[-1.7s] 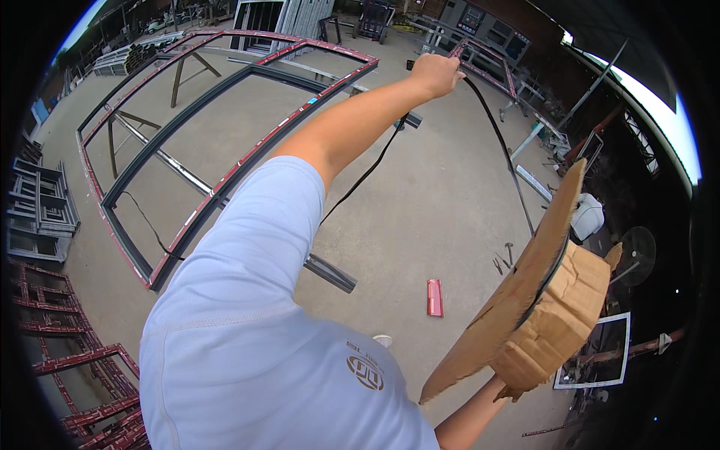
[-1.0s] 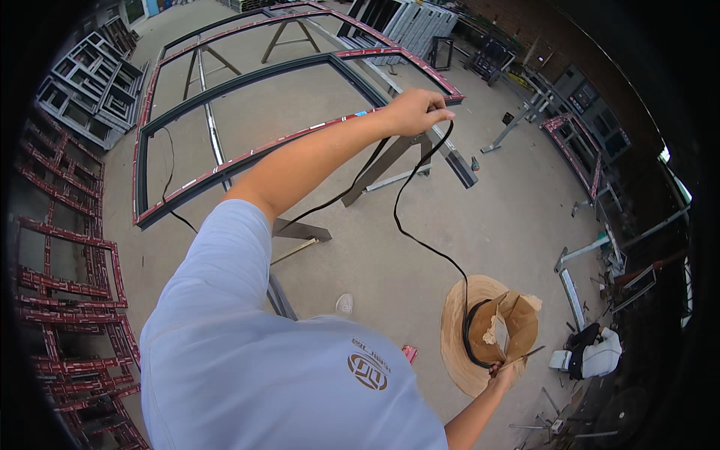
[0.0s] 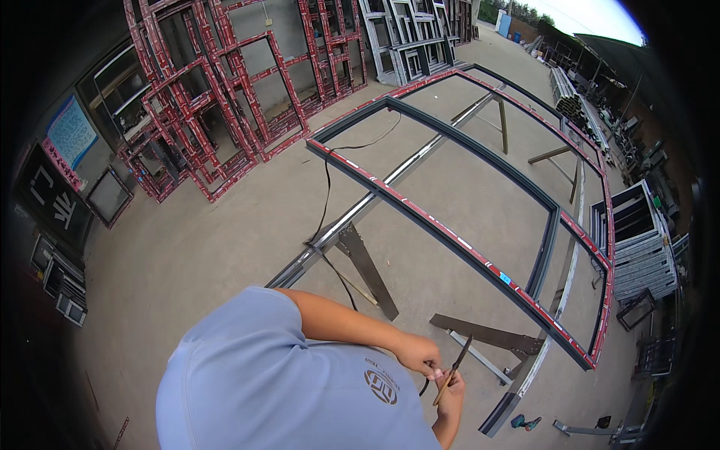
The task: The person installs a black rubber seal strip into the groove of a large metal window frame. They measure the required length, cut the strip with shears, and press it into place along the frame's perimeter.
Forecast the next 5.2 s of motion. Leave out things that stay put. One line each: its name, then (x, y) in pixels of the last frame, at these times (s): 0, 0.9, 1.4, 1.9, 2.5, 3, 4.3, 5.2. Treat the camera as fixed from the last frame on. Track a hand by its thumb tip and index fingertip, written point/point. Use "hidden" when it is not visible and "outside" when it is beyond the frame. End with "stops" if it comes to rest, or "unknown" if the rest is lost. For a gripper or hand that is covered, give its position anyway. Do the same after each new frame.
black rubber seal strip: (343, 283) (399, 251) (456, 237) (525, 276) (523, 237) (507, 211) (503, 217) (503, 216)
yellow-handled shears: (454, 367) (518, 376) (541, 378) (540, 303) (600, 311) (582, 331) (555, 316) (560, 291)
left hand: (428, 381)/(424, 373) (397, 256)/(397, 253) (467, 234)/(470, 230) (524, 280)/(529, 275) (505, 237)/(508, 233) (503, 212)/(502, 209) (503, 219)/(503, 216) (504, 221)/(505, 218)
right hand: (438, 371)/(445, 379) (530, 415)/(522, 422) (532, 370)/(531, 380) (522, 306)/(532, 314) (585, 308)/(591, 317) (573, 326)/(575, 330) (550, 318)/(553, 327) (520, 233)/(514, 236)

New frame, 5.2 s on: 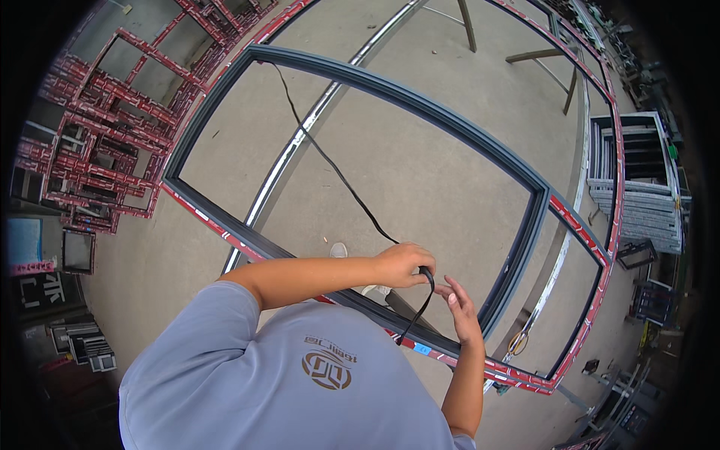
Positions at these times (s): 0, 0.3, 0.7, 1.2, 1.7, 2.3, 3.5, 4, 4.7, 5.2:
black rubber seal strip: (425, 271) (422, 249) (440, 144) (442, 139) (403, 130) (409, 127) (346, 166) (350, 148) (325, 154) (349, 146)
left hand: (424, 282)/(428, 274) (413, 252)/(417, 240) (332, 145)/(332, 142) (303, 108)/(304, 109) (310, 77)/(310, 81) (309, 75)/(312, 78) (306, 72)/(312, 76) (301, 70)/(309, 74) (289, 67)/(299, 72) (281, 65)/(290, 69)
right hand: (454, 295)/(451, 282) (468, 286)/(466, 292) (556, 206)/(550, 218) (561, 212)/(561, 222) (546, 237)/(545, 247) (549, 229)/(550, 239) (452, 95)/(460, 98) (424, 79)/(433, 93) stops

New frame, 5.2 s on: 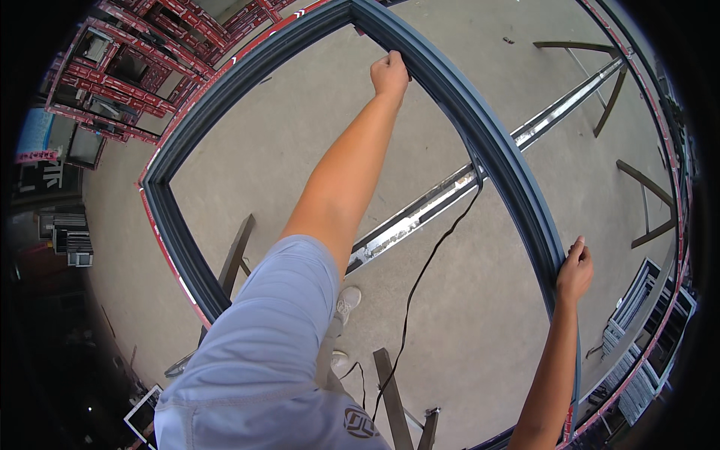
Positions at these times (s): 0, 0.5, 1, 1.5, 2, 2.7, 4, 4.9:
black rubber seal strip: (434, 250) (436, 246) (399, 243) (459, 256) (401, 245) (451, 261) (442, 271) (471, 279)
left hand: (395, 52)/(407, 67) (376, 38)/(392, 57) (385, 45)/(398, 61) (401, 57)/(414, 75) (427, 84)/(433, 98) (442, 103)/(446, 113) (493, 212)/(489, 214) (503, 198)/(501, 207)

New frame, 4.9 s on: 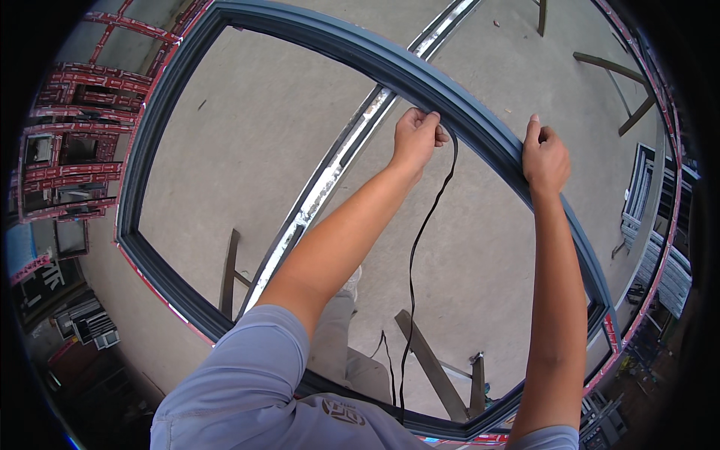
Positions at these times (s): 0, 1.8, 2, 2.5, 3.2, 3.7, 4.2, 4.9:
black rubber seal strip: (433, 207) (428, 203) (433, 203) (405, 201) (419, 203) (409, 205) (422, 211) (416, 213)
left hand: (433, 112)/(435, 122) (349, 67)/(351, 73) (349, 62)/(356, 67) (356, 66)/(359, 72) (379, 75)/(375, 75) (390, 80)/(383, 68) (398, 84)/(388, 73) (411, 94)/(401, 80)

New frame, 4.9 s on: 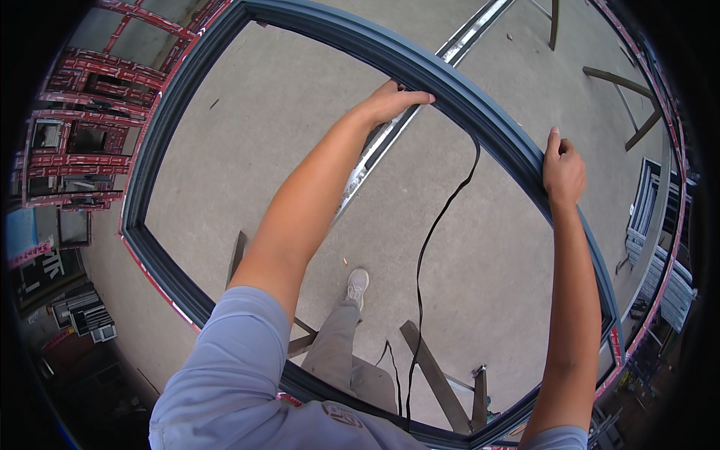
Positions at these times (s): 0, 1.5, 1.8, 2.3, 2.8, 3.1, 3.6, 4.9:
black rubber seal strip: (438, 220) (419, 258) (419, 258) (419, 258) (413, 333) (448, 368) (480, 425) (650, 250)
left hand: (435, 101)/(424, 87) (388, 163)/(365, 148) (392, 221)/(375, 178) (340, 384)/(339, 366) (347, 411)/(345, 398) (374, 413)/(380, 398) (386, 404)/(396, 390) (350, 415)/(344, 401)
right hand: (555, 131)/(554, 152) (422, 359)/(433, 349) (423, 379)/(434, 376) (415, 377)/(423, 373) (401, 384)/(401, 381) (428, 416)/(429, 409) outside (668, 325)/(670, 322)

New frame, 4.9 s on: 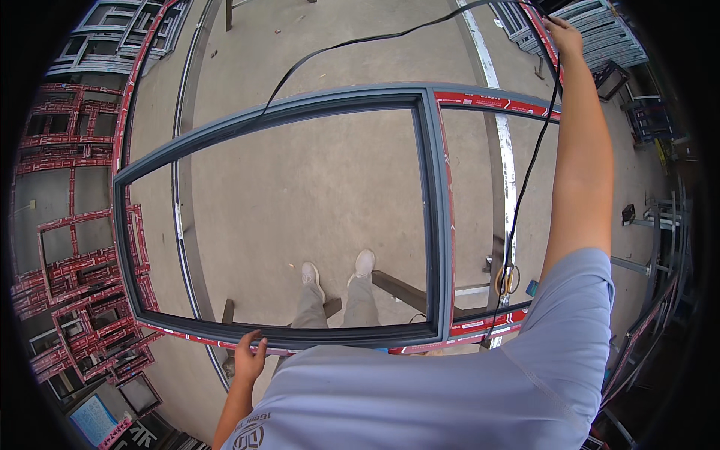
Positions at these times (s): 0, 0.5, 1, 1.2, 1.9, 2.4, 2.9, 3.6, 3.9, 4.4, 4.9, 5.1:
black rubber seal strip: (450, 16) (484, 86) (354, 81) (354, 81) (330, 100) (337, 98) (330, 104) (335, 102) (335, 100) (338, 98) (348, 102) (349, 103)
left hand: (264, 341)/(258, 333) (262, 344)/(256, 336) (220, 286)/(212, 277) (197, 255)/(187, 246) (196, 209)/(193, 222) stops
right hand: (542, 21)/(546, 19) (512, 110)/(513, 105) (394, 149)/(398, 148) (359, 162)/(364, 163) (274, 130)/(277, 142) (284, 120)/(282, 130) (284, 126)/(284, 133) (282, 123)/(286, 123) (281, 126)/(288, 122) (278, 124)/(291, 120) (283, 124)/(286, 126) (284, 123)/(285, 125)

